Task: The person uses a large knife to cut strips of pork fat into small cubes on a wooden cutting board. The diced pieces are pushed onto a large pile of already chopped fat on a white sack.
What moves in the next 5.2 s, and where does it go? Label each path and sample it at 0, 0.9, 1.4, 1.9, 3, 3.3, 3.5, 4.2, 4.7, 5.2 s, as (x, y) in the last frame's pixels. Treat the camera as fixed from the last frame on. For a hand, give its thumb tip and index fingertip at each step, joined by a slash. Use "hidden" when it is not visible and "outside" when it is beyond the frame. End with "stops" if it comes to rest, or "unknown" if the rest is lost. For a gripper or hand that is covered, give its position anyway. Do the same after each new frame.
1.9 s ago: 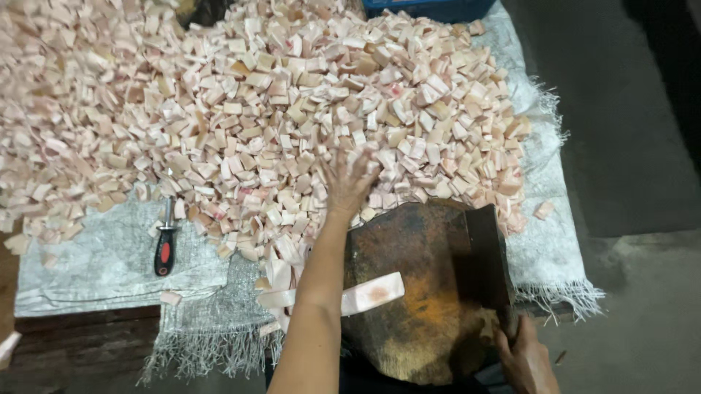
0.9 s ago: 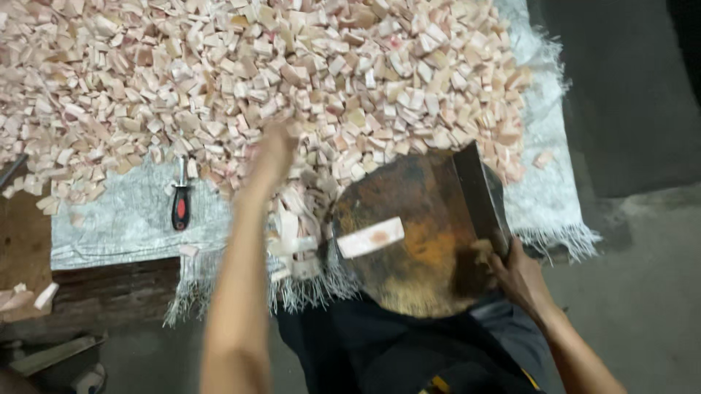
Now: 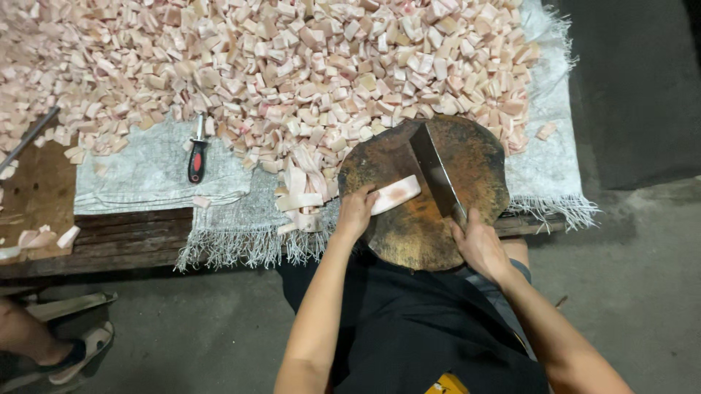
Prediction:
large cleaver: (438, 177) (443, 170) (444, 175) (445, 172) (440, 170) (439, 170) (441, 169) (439, 200) (433, 204) (412, 163)
wide pork fat strip with a brown spot: (392, 195) (391, 194) (391, 194) (391, 194) (398, 187) (409, 208) (404, 205) (352, 177) stops
narrow pale pork fat strip: hidden hidden (253, 230) (257, 221) (393, 171) (394, 177) (391, 183) (409, 187) stops
left hand: (375, 192)/(371, 187) (263, 175)/(251, 153) (292, 196)/(273, 173) (266, 226)/(251, 226) (412, 207)/(395, 179) (415, 224)/(397, 200) (406, 217)/(395, 208) (399, 194)/(403, 178) (405, 193)/(409, 182) (403, 189)/(406, 181)
right hand: (453, 222)/(470, 219) (457, 220)/(477, 216) (457, 223)/(477, 222) (457, 220)/(476, 214) (452, 222)/(471, 215) (455, 221)/(471, 220) (455, 219)/(471, 217) (459, 248)/(469, 247) (451, 258)/(466, 249) (430, 207)/(439, 201)

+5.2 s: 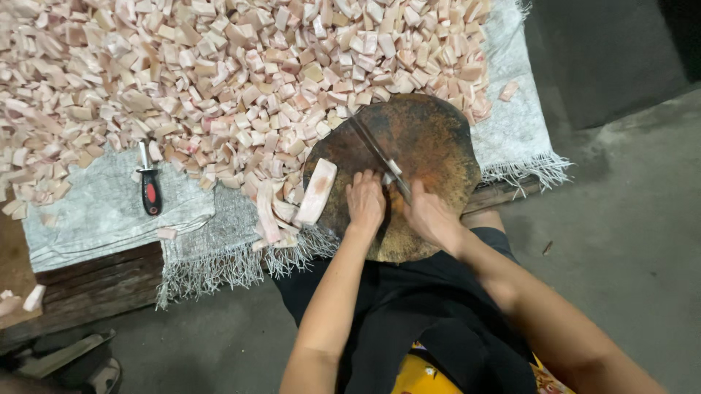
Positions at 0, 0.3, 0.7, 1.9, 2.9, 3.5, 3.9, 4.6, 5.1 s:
large cleaver: (380, 156) (389, 157) (399, 157) (373, 152) (409, 204) (375, 158) (402, 191) (407, 206) (363, 156)
left hand: (377, 184)/(380, 174) (380, 183)/(380, 170) (374, 195)/(368, 175) (372, 192)/(372, 170) (371, 184)/(378, 171) (373, 180)/(377, 172) (375, 187)/(376, 173) (364, 187)/(367, 169) (365, 188)/(369, 179)
right hand: (407, 200)/(416, 191) (419, 209)/(430, 193) (432, 211)/(442, 198) (402, 195)/(412, 182) (439, 254)/(453, 243) (408, 207)/(419, 195) (429, 238)/(440, 226) (436, 255)/(451, 244) (395, 203)/(407, 190)

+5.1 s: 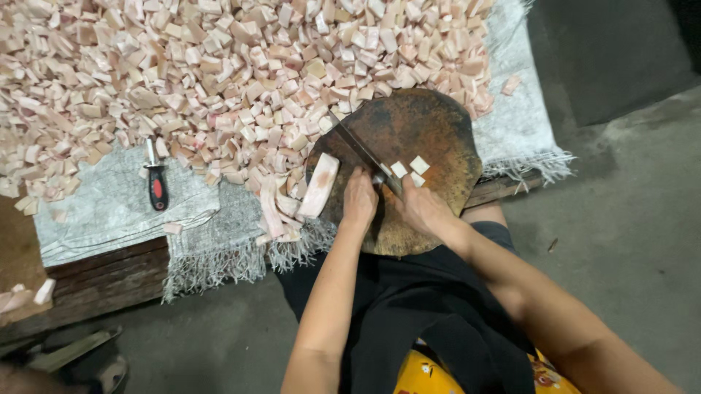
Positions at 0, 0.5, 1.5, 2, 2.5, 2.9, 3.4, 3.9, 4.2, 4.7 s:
large cleaver: (365, 152) (388, 167) (419, 174) (404, 186) (399, 186) (364, 143) (381, 159) (391, 161) (397, 165) (401, 196)
wide pork fat strip with a brown spot: (320, 185) (320, 185) (346, 180) (358, 187) (360, 187) (359, 186) (361, 189) (368, 182) stops
left hand: (367, 184)/(371, 174) (367, 185)/(368, 170) (350, 197)/(340, 172) (370, 173)/(368, 161) (369, 175)/(371, 168) (376, 176)/(372, 167) (375, 177)/(373, 166) (381, 194)/(363, 163) (368, 185)/(365, 167) (368, 174)/(367, 167)
right hand: (397, 200)/(409, 186) (421, 217)/(434, 208) (445, 222)/(460, 215) (437, 236)/(447, 224) (428, 237)/(437, 223) (397, 189)/(408, 179) (413, 211)/(425, 199) (421, 205)/(433, 197) (433, 215)/(447, 208) (436, 242)/(449, 222)

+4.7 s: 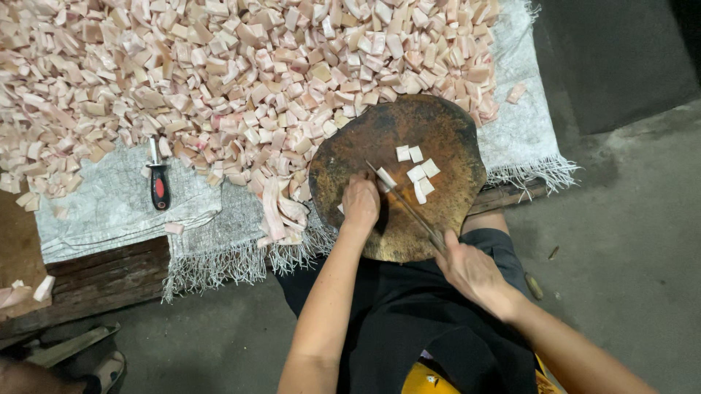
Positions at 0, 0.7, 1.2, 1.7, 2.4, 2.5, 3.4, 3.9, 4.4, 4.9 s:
large cleaver: (405, 204) (406, 203) (358, 144) (397, 171) (406, 217) (396, 206) (386, 191) (370, 172) (406, 175) (406, 201)
wide pork fat strip with a brown spot: (368, 190) (369, 190) (364, 190) (372, 189) (370, 186) (372, 186) (373, 188) (373, 187) (375, 178) (379, 180)
left hand: (372, 181)/(371, 174) (376, 183)/(372, 172) (373, 183)/(373, 170) (379, 204)/(362, 173) (367, 186)/(364, 180) (366, 184)/(364, 180) (365, 196)/(366, 184) (372, 198)/(362, 177) (373, 193)/(364, 172) (369, 182)/(371, 167)
right hand: (440, 251)/(453, 231) (433, 248)/(445, 232) (385, 184)/(401, 175) (429, 219)/(442, 212) (435, 261)/(448, 249) (427, 253)/(441, 242) (421, 239)/(431, 220) (405, 218)/(418, 204) (441, 225)/(454, 217) (437, 246)/(451, 224)

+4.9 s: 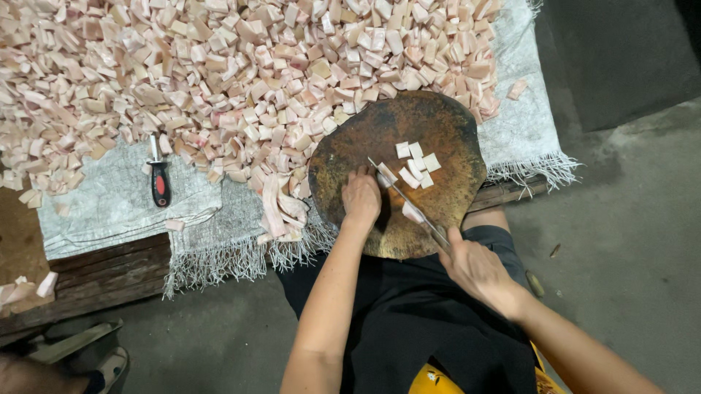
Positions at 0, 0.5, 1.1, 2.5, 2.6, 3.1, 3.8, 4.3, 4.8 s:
large cleaver: (409, 202) (372, 153) (359, 142) (398, 190) (401, 201) (383, 173) (390, 187) (375, 161) (397, 166)
wide pork fat strip with a brown spot: (381, 180) (381, 180) (380, 179) (376, 178) (376, 178) (378, 182) (377, 182) (374, 176) (367, 179)
left hand: (371, 182)/(373, 167) (371, 184)/(372, 170) (370, 185)/(372, 169) (374, 191)/(364, 167) (368, 187)/(367, 170) (364, 185)/(371, 170) (364, 188)/(370, 170) (372, 190)/(365, 173) (353, 189)/(339, 172)
right hand: (439, 248)/(454, 225) (407, 204)/(418, 196) (388, 188)/(403, 175) (430, 236)/(444, 226) (435, 251)/(448, 240) (411, 222)/(426, 209) (420, 236)/(432, 220) (407, 209)/(419, 195) (427, 223)/(443, 213)

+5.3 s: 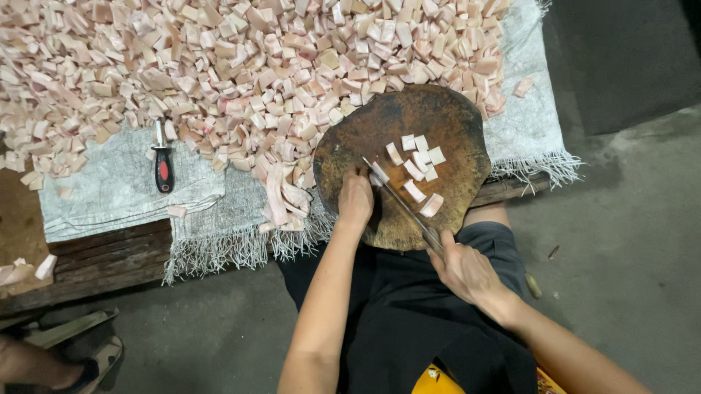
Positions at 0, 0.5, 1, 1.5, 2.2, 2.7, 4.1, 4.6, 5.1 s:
large cleaver: (402, 202) (377, 168) (398, 201) (359, 148) (419, 137) (409, 197) (412, 192) (393, 162) (407, 181)
wide pork fat strip with a brown spot: (375, 177) (375, 180) (375, 183) (375, 184) (385, 164) hidden hidden hidden hidden
long pink pork fat strip: (275, 195) (275, 195) (275, 195) (275, 195) (275, 195) (270, 192) (364, 182) stops
left hand: (365, 179)/(366, 167) (365, 181)/(365, 176) (362, 185)/(363, 180) (369, 189)/(368, 178) (376, 175)/(362, 145) (284, 203)/(263, 196) (377, 167)/(377, 161) (379, 171)/(382, 165) (377, 172)/(382, 159)
right hand: (433, 253)/(447, 238) (407, 215)/(419, 205) (426, 249)/(437, 234) (391, 195)/(403, 177) (448, 208)/(460, 193) (449, 238)/(457, 220) (442, 242)/(456, 232) (420, 208)/(433, 199) (429, 227)/(444, 214)

